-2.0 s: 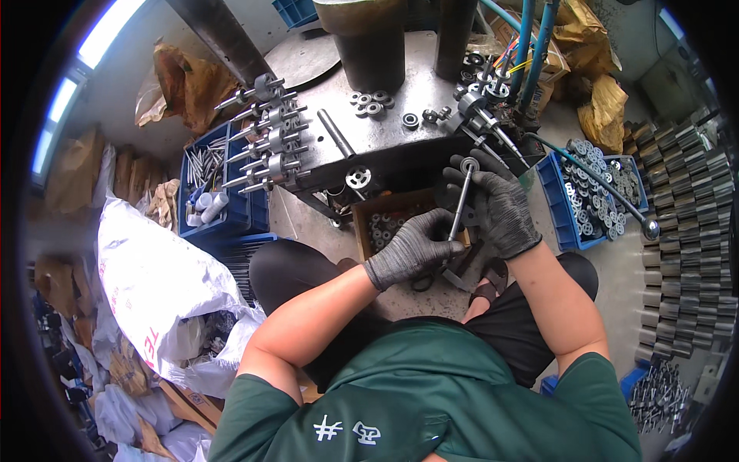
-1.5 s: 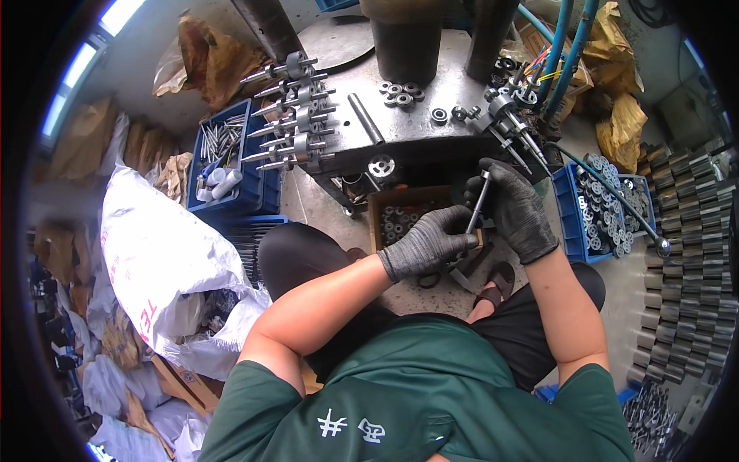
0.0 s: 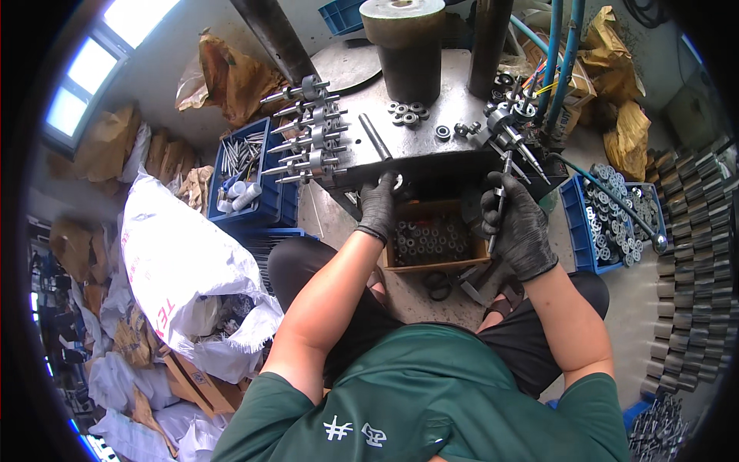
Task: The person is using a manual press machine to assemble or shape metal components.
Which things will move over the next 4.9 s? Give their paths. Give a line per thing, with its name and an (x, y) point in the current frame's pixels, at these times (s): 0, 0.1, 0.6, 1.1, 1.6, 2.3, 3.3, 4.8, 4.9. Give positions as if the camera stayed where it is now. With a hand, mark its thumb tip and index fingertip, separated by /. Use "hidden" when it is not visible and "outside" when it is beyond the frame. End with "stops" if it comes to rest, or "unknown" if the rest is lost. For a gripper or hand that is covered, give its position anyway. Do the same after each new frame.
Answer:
steel shaft: (500, 206) (508, 205) (529, 201) (521, 210) (514, 209) (458, 195) (405, 180) outside outside
round slotted metal rotor: (395, 181) (396, 182) (439, 229) hidden hidden outside stops
steel tube sleeve: (375, 136) (375, 136) (375, 136) (375, 136) (375, 136) (375, 136) (369, 139) outside outside
blue press lever with ball knob: (612, 194) (612, 194) (612, 194) (612, 194) (612, 194) (612, 194) (602, 188) (617, 135) (616, 135)
left hand: (393, 174)/(389, 172) (394, 178)/(387, 172) (437, 231)/(438, 216) (407, 21)/outside (414, 24)/outside (467, 243)/(465, 212) (408, 170)/(411, 169) outside outside
right hand: (508, 177)/(493, 178) (514, 177)/(499, 178) (539, 174)/(523, 175) (533, 177)/(520, 178) (523, 180)/(510, 180) (462, 205)/(458, 194) (643, 209)/(638, 198) (624, 59)/(639, 48) (630, 68)/(640, 57)

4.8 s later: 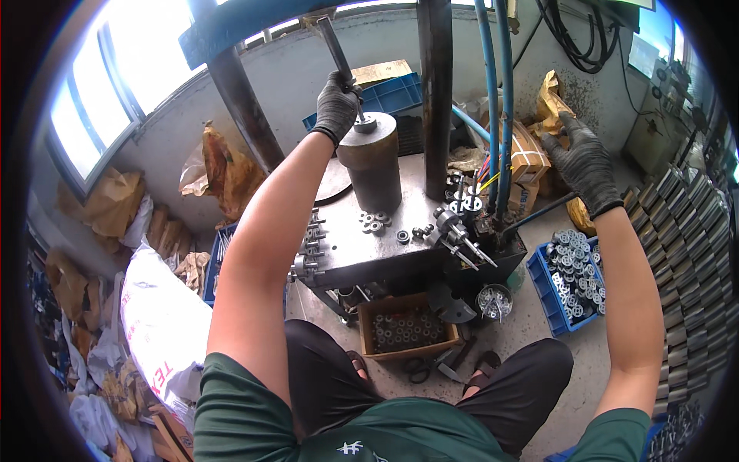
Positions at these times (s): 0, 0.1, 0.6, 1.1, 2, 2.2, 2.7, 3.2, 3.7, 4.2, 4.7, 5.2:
steel tube sleeve: (335, 47) (343, 46) (338, 52) (351, 57) (349, 51) (348, 51) (348, 51) (349, 54) (352, 64) (352, 78) stops
blue press lever with ball knob: (552, 206) (551, 206) (551, 214) (539, 244) (530, 270) (530, 271) (529, 271) (527, 272) (529, 272) (534, 253) (545, 229) (532, 275)
left hand: (354, 88)/(350, 77) (358, 87)/(354, 76) (357, 89)/(356, 76) (364, 88)/(359, 77) (369, 94)/(371, 97) (368, 95)/(368, 96) (369, 96)/(368, 94) (368, 94)/(368, 96) (368, 96)/(369, 98) (365, 96)/(365, 96) (345, 88)/(345, 86) (353, 85)/(360, 87)
right hand: (545, 136)/(562, 117) (552, 141)/(564, 125) (561, 151)/(564, 139) (567, 227)/(569, 201) (549, 324)/(547, 308) (547, 323)/(547, 313) (546, 321)/(552, 321) (547, 320)/(553, 319) (548, 319)/(554, 320) (569, 258)/(568, 248) (574, 189)/(571, 170) (547, 331)/(548, 325)

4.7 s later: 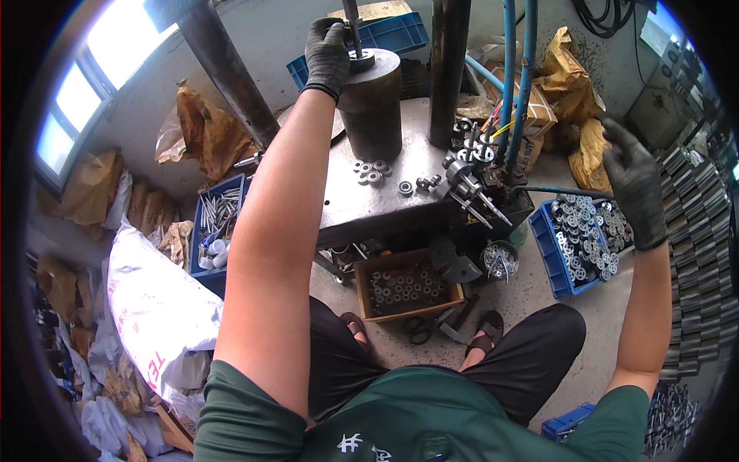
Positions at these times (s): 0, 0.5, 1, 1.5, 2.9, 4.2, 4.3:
steel shaft: (357, 45) (360, 46) hidden hidden hidden (380, 229) (384, 229)
round slotted metal rotor: (361, 61) (361, 61) (361, 61) (361, 61) (369, 60) (380, 240) (385, 244)
steel tube sleeve: (350, 12) (354, 12) (354, 14) (353, 15) (352, 8) (348, 193) (350, 193)
blue press lever with ball knob: (572, 192) (553, 239) (555, 237) (556, 237) (570, 163) (549, 221) (567, 225)
left hand: (343, 22)/(343, 22) (353, 19)/(361, 23) (358, 23)/(364, 27) (357, 28)/(364, 29) (360, 29)/(366, 30) (370, 206)/(381, 210) (374, 210)/(386, 215)
right hand: (607, 154)/(604, 133) (567, 303)/(567, 296) (571, 303)/(571, 296) (574, 294)/(571, 285) (592, 85)/(594, 79) (573, 260)/(569, 247) (552, 271)/(546, 258)

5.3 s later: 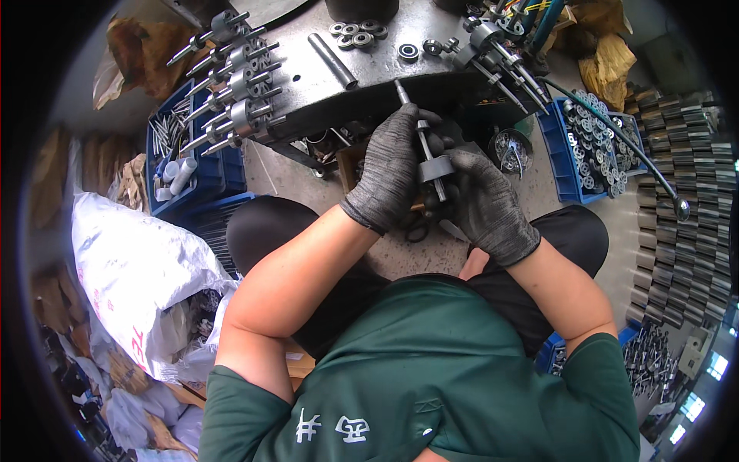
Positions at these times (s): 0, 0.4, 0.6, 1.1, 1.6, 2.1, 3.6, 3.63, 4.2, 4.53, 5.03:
steel shaft: (421, 139) (426, 146) (425, 142) (434, 122) (427, 130) (393, 133) hidden hidden hidden hidden hidden
small ring bearing: (423, 125) (426, 132) (425, 131) (446, 126) (433, 139) (400, 137) hidden hidden hidden hidden hidden
round slotted metal rotor: (434, 169) (436, 175) (439, 173) (471, 151) (445, 161) (419, 160) hidden hidden hidden hidden hidden
left hand: (409, 107)/(432, 120) (415, 115)/(438, 130) (414, 115)/(436, 127) (457, 134)/(453, 110) (446, 154)/(442, 120) (374, 110)/(381, 109) (347, 43)/(347, 33) (346, 43)/(345, 33) (335, 115)/(336, 97) (238, 207)/(239, 200) (250, 251)/(245, 247)
right hand: (464, 153)/(439, 151) (457, 149)/(438, 151) (463, 145)/(440, 150) (500, 142)/(457, 142) (483, 140)/(443, 138) (454, 144)/(422, 154) (422, 131)/(405, 140) (424, 129)/(407, 138) (432, 140)/(430, 146) (495, 176)/(473, 150) (514, 193)/(503, 187)

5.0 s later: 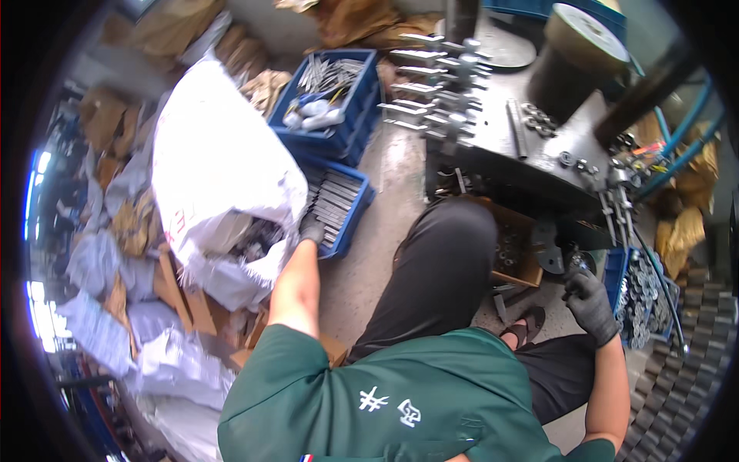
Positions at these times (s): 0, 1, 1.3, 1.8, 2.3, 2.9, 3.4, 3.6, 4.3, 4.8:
steel shaft: hidden hidden hidden hidden hidden (304, 191) (540, 150) (573, 246) (576, 255) (572, 257)
small ring bearing: hidden hidden hidden hidden hidden hidden (596, 228) (599, 230) (592, 241) (590, 243)
left hand: (318, 222)/(315, 216) (358, 216)/(353, 213) (454, 213)/(449, 206) (438, 207)/(434, 200) (393, 212)/(389, 207) (327, 199)/(319, 194) (544, 171)/(548, 150) (565, 269)/(569, 258) (557, 280)/(561, 272) (558, 280)/(560, 268)

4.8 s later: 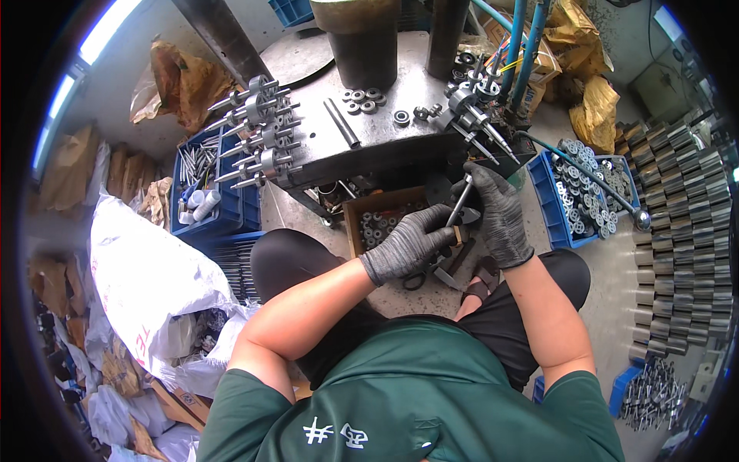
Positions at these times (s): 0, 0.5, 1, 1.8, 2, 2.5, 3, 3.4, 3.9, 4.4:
steel shaft: (460, 204) (461, 204) (462, 204) (464, 194) (464, 186) (534, 210) (587, 259) hidden hidden hidden
small ring bearing: (470, 180) (473, 182) (475, 181) (456, 199) (457, 188) hidden hidden hidden hidden hidden
left hand: (457, 234)/(459, 220) (452, 233)/(457, 221) (453, 232)/(457, 220) (450, 224)/(453, 208) (452, 217)/(452, 200) (433, 248)/(435, 231) (410, 270)/(412, 255) (399, 266)/(399, 252) (396, 268)/(393, 253) (391, 269)/(387, 257)
right hand: (477, 174)/(463, 170) (484, 179)/(466, 167) (483, 178)/(469, 170) (465, 192)/(449, 185) (466, 183)/(453, 175) (537, 221)/(533, 208) (586, 263)/(588, 261) (595, 232)/(595, 229) (591, 210)/(591, 210) (587, 209)/(590, 207)

